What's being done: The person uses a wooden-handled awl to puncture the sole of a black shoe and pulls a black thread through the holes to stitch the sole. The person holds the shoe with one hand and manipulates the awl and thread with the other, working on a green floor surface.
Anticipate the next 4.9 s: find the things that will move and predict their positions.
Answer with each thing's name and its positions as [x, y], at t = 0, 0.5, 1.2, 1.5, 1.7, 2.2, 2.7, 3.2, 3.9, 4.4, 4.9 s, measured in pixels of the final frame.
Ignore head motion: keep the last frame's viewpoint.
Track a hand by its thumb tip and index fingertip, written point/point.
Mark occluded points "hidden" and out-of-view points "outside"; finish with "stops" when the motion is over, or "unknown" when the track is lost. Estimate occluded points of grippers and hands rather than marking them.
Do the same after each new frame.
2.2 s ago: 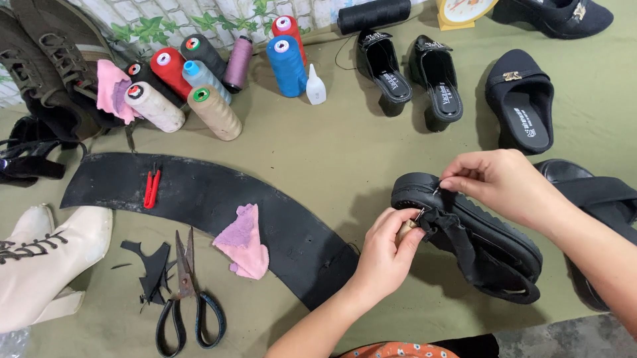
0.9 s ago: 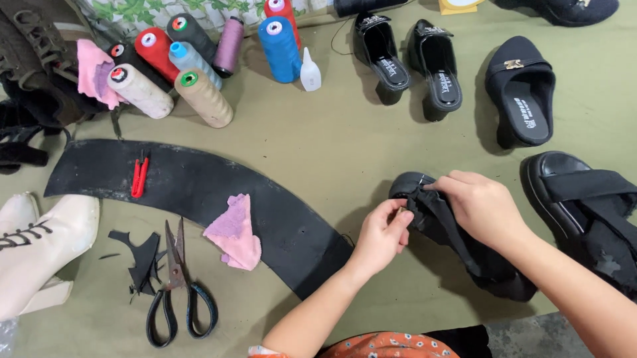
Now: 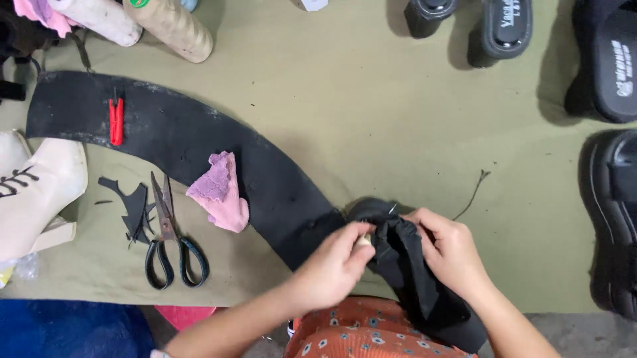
black platform sandal: [414, 273] [408, 252] [421, 271] [422, 273] [422, 271] [416, 258] [406, 255] [415, 268] [394, 277] [396, 283] [391, 289]
wooden-handled awl: [363, 241] [358, 244] [363, 262] [361, 258] [359, 258] [358, 243] [353, 244] [350, 259] [340, 271] [340, 277] [336, 285]
left hand: [368, 246]/[374, 231] [363, 250]/[370, 230] [368, 271]/[378, 242] [370, 270]/[377, 241] [367, 267]/[375, 241] [364, 250]/[374, 229] [359, 254]/[355, 219] [347, 262]/[353, 225] [337, 268]/[352, 228] [332, 276]/[349, 239] [340, 297]/[336, 255]
right hand: [417, 227]/[402, 229] [415, 229]/[407, 223] [408, 254]/[422, 188] [417, 230]/[400, 200] [419, 226]/[401, 204] [427, 226]/[407, 213] [389, 251]/[394, 203] [386, 251]/[392, 208] [378, 256]/[387, 208] [376, 259]/[382, 212] [371, 265]/[372, 219]

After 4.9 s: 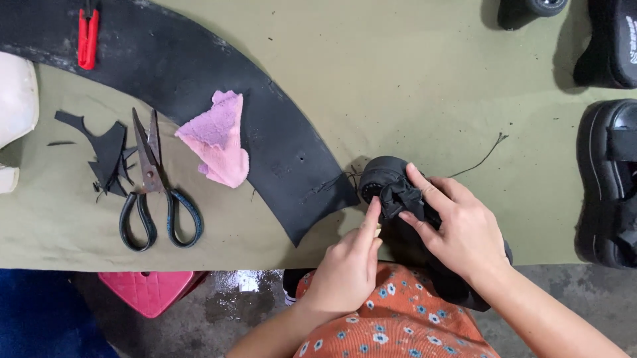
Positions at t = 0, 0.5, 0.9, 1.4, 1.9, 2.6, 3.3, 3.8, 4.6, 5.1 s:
black platform sandal: [434, 234] [430, 242] [425, 250] [428, 250] [431, 252] [452, 236] [461, 212] [456, 211] [435, 219] [423, 216]
wooden-handled awl: [375, 233] [364, 245] [357, 253] [360, 254] [358, 257] [391, 230] [406, 238] [378, 254] [361, 212] [346, 209]
left hand: [378, 245]/[377, 201] [356, 242]/[376, 217] [348, 250]/[367, 238] [348, 253]/[374, 225] [349, 252]/[372, 231] [409, 230]/[394, 199] [428, 201]/[413, 174] [404, 225]/[391, 190] [369, 215]/[381, 170] [357, 211]/[363, 171]
right hand: [406, 215]/[410, 167] [401, 225]/[423, 164] [399, 228]/[456, 160] [398, 228]/[455, 156] [401, 227]/[438, 153] [419, 215]/[412, 210] [411, 208]/[429, 213] [409, 204]/[428, 214] [398, 182]/[392, 168] [415, 179]/[418, 182]

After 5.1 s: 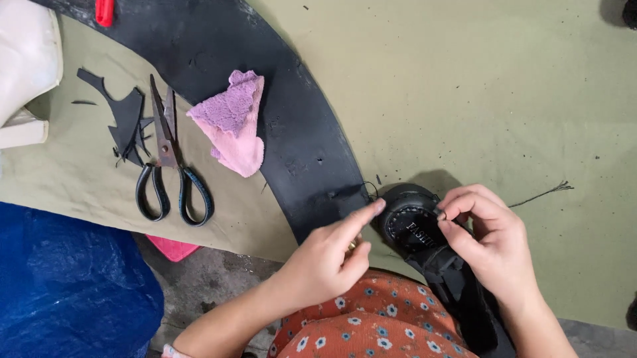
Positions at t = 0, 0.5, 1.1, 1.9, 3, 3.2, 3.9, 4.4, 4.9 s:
black platform sandal: [442, 266] [443, 264] [448, 272] [451, 267] [443, 264] [448, 265] [457, 266] [460, 268] [470, 257]
wooden-handled awl: [353, 243] [359, 216] [433, 308] [436, 304] [429, 300] [432, 301] [432, 301] [432, 301] [454, 278]
long black thread: [530, 199] [530, 199] [530, 199] [530, 199] [523, 204] [521, 203] [552, 199] stops
left hand: [365, 248]/[382, 202] [374, 219]/[377, 214] [425, 290]/[419, 295] [437, 301]/[422, 293] [436, 299]/[424, 289] [433, 297]/[424, 290] [424, 295]/[445, 288] [428, 283]/[459, 270] [454, 267]/[436, 268]
right hand: [444, 220]/[446, 225] [459, 214]/[467, 216] [464, 212]/[465, 198] [444, 233]/[446, 239] [440, 222]/[438, 225] [484, 249]/[487, 262] [476, 231]/[466, 218] [458, 258]/[459, 259] [480, 201]/[455, 179]

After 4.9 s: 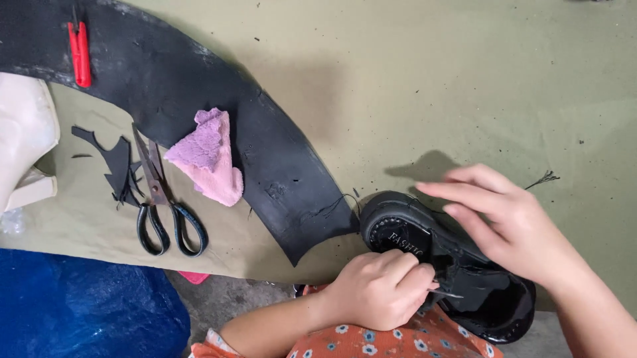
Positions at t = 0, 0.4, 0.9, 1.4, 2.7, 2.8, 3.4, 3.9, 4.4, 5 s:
black platform sandal: [448, 266] [443, 258] [443, 245] [444, 245] [450, 232] [449, 232] [448, 228] [452, 231] [456, 258] [435, 301]
wooden-handled awl: [433, 290] [443, 288] [440, 279] [437, 276] [431, 250] [433, 250] [431, 247] [431, 245] hidden hidden
long black thread: [530, 185] [514, 186] [463, 191] [468, 183] [497, 177] [498, 177] [505, 177] [515, 182] [427, 126] [427, 126]
left hand: [431, 279]/[415, 280] [435, 272]/[432, 271] [443, 266]/[415, 271] [440, 268]/[416, 268] [436, 242]/[426, 245] [436, 241]/[426, 245] [434, 240]/[427, 242] [434, 239]/[429, 241] [424, 264]/[421, 268] [341, 296]/[364, 273]
right hand: [451, 207]/[422, 188] [425, 201]/[417, 206] [502, 170]/[493, 182] [544, 175]/[540, 188] [598, 182]/[587, 198] [595, 183]/[586, 200] [598, 179]/[599, 219] [611, 195]/[607, 221] [426, 239]/[425, 192] [397, 295]/[449, 262]

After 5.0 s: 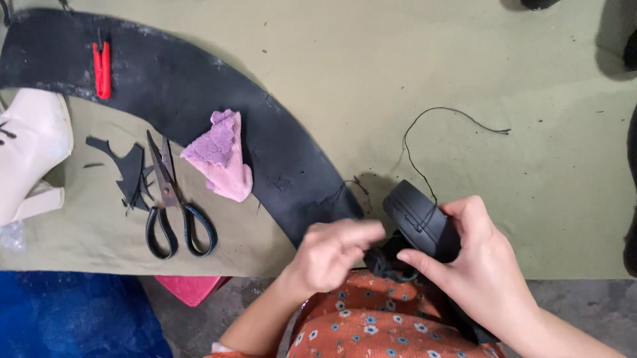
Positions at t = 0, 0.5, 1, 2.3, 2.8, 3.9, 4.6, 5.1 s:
black platform sandal: [438, 257] [420, 251] [414, 242] [416, 241] [415, 242] [414, 237] [419, 242] [430, 239]
left hand: [356, 247]/[375, 229] [347, 239]/[363, 204] [335, 228]/[366, 201] [334, 227]/[366, 201] [335, 229]/[365, 201] [334, 224]/[353, 199] [368, 215]/[364, 206] [372, 211]/[386, 213]
right hand: [404, 256]/[447, 221] [398, 232]/[411, 195] [400, 232]/[408, 191] [398, 233]/[405, 193] [397, 232]/[407, 195] [404, 226]/[414, 151] [406, 203]/[406, 203] [413, 226]/[416, 192]

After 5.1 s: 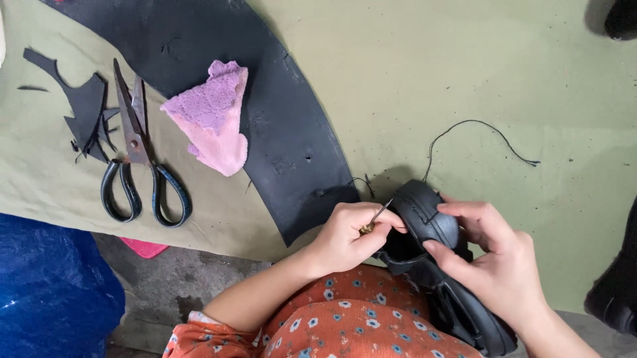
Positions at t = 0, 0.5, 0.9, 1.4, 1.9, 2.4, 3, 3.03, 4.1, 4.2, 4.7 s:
black platform sandal: [448, 268] [473, 257] [477, 247] [473, 254] [474, 263] [471, 270] [490, 260] [493, 258] [488, 240] stops
wooden-handled awl: [368, 226] [371, 237] [339, 204] [442, 295] [440, 224] [340, 223] [435, 234] [436, 232] [427, 229] [432, 228] [411, 232]
left hand: [387, 222]/[402, 228] [395, 237]/[417, 226] [360, 197]/[374, 192] [432, 318]/[457, 315] [451, 230]/[440, 212] [357, 232]/[355, 202] [431, 250]/[451, 208] [431, 250]/[452, 207] [429, 238]/[445, 195] [432, 240]/[453, 195] [419, 247]/[409, 227]
right hand: [430, 248]/[442, 213] [480, 218]/[485, 187] [473, 226]/[481, 172] [478, 263]/[459, 248] [471, 251]/[474, 254] [463, 244]/[467, 254] [473, 230]/[491, 214] [476, 229]/[486, 215] [476, 218]/[467, 212] [476, 218]/[469, 212] [470, 226]/[462, 218]

